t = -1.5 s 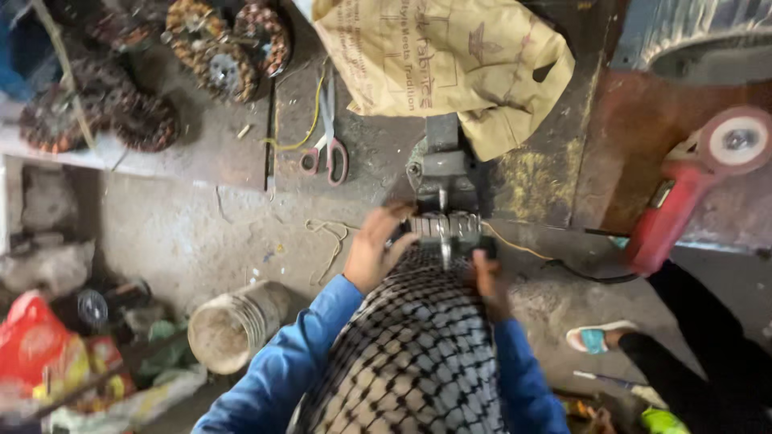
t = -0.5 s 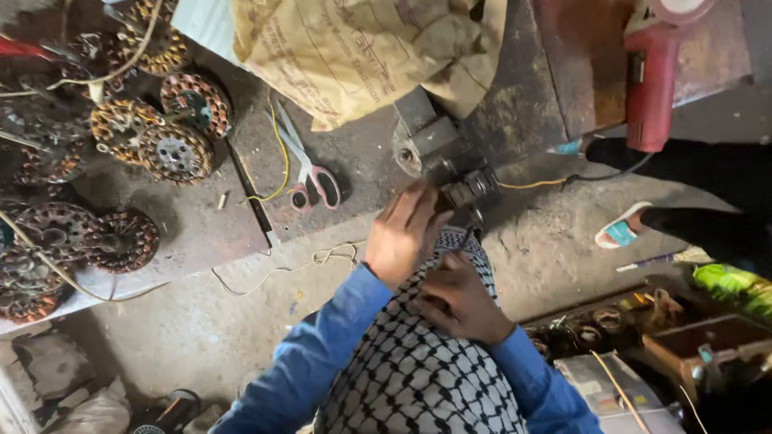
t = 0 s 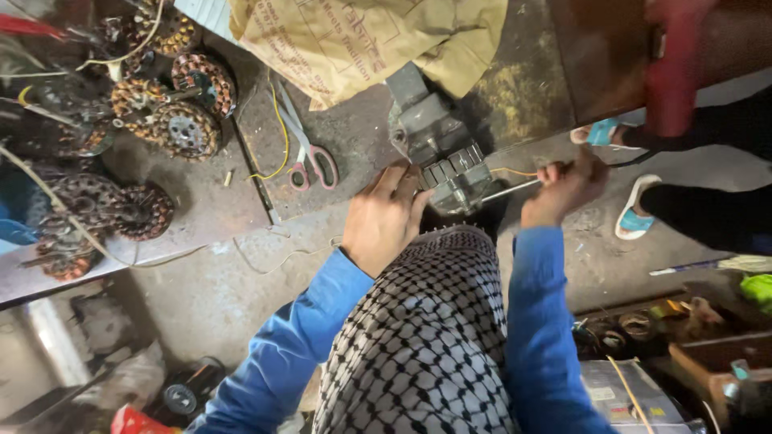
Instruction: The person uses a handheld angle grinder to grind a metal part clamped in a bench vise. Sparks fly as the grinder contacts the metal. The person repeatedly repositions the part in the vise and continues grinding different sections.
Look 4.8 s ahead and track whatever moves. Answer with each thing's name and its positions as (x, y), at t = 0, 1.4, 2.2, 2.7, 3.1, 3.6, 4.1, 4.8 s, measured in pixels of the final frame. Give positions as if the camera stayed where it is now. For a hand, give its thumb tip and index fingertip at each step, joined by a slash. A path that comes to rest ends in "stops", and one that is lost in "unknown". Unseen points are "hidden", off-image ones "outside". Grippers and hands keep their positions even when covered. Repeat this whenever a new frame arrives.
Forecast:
red angle grinder: (675, 48) (678, 17) (715, 88) (682, 129) (602, 125) (577, 111) stops
slotted metal rotor with shaft: (454, 168) (525, 142) stops
steel vise handle: (509, 190) hidden (530, 193) stops
left hand: (427, 196)/(416, 174) (734, 221)/(720, 189) outside (703, 335)/(673, 270) (690, 282)/(676, 240) (682, 245)/(657, 211) (687, 242)/(661, 200) (682, 241)/(663, 207)
right hand: (580, 148)/(588, 153) (698, 22)/(760, 2) outside/(754, 136) outside/(657, 187) (609, 197)/(604, 173) (594, 171)/(584, 154) (595, 160)/(586, 135) (589, 162)/(580, 136)

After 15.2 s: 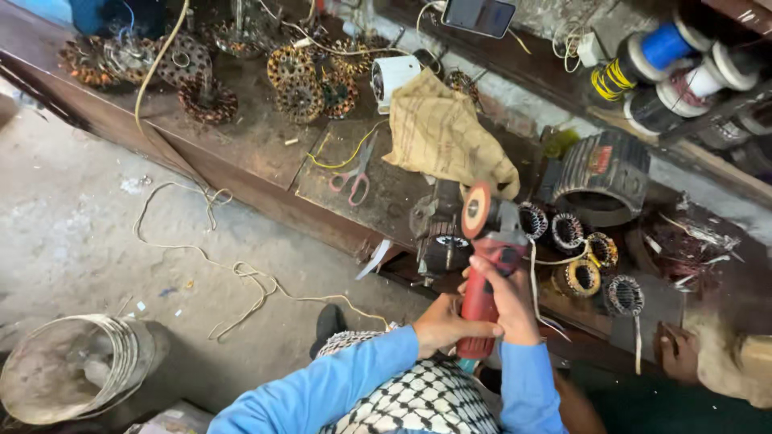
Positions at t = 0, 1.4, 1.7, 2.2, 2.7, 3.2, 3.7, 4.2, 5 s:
red angle grinder: (490, 265) (530, 384) (525, 359) (526, 322) (501, 279) stops
left hand: (494, 332)/(492, 314) (445, 282)/(461, 227) (451, 276)/(463, 231) (497, 359)/(490, 331) (502, 345)/(493, 288) (498, 343)/(491, 291) (499, 332)/(498, 316) stops
right hand: (475, 263)/(478, 258) (523, 380)/(521, 373) (520, 357)/(522, 353) (515, 326)/(516, 315) (491, 283)/(499, 286) (484, 278)/(493, 283) (490, 279)/(492, 274) (488, 274)/(500, 273) (486, 278)/(492, 271)

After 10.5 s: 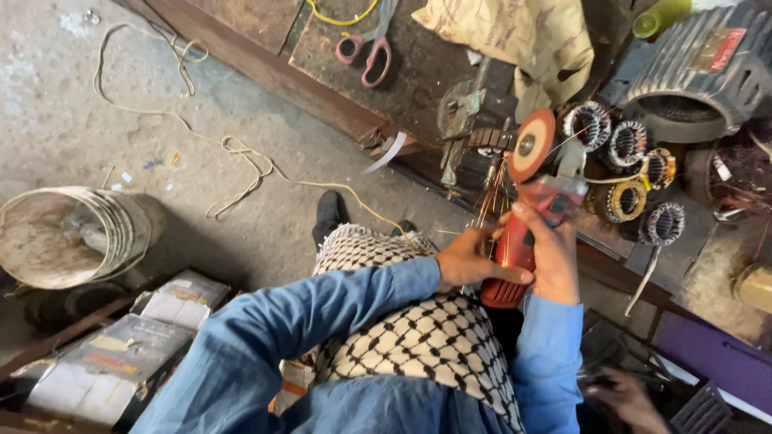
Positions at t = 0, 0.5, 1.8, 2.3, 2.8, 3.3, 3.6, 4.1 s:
red angle grinder: (536, 209) (588, 240) (514, 159) (505, 168) stops
slotted metal rotor with shaft: (496, 140) (496, 140) (496, 140) (496, 140) (429, 207) (444, 213) stops
steel vise handle: (454, 193) (454, 193) (454, 193) (431, 217) (408, 243) (424, 250) (428, 239) (388, 234)
left hand: (526, 280)/(522, 244) (533, 323)/(527, 304) (407, 259)/(400, 242) (396, 211)/(390, 178) (404, 213)/(417, 179) (416, 221)/(428, 189) (416, 219)/(426, 189) (409, 214)/(421, 186)
right hand: (520, 207)/(529, 203) (626, 266)/(563, 231) (467, 156)/(497, 169) (418, 239)/(425, 236) (390, 235)/(400, 242) (413, 258)/(418, 270) (431, 274)/(431, 280) (300, 203)/(317, 193)

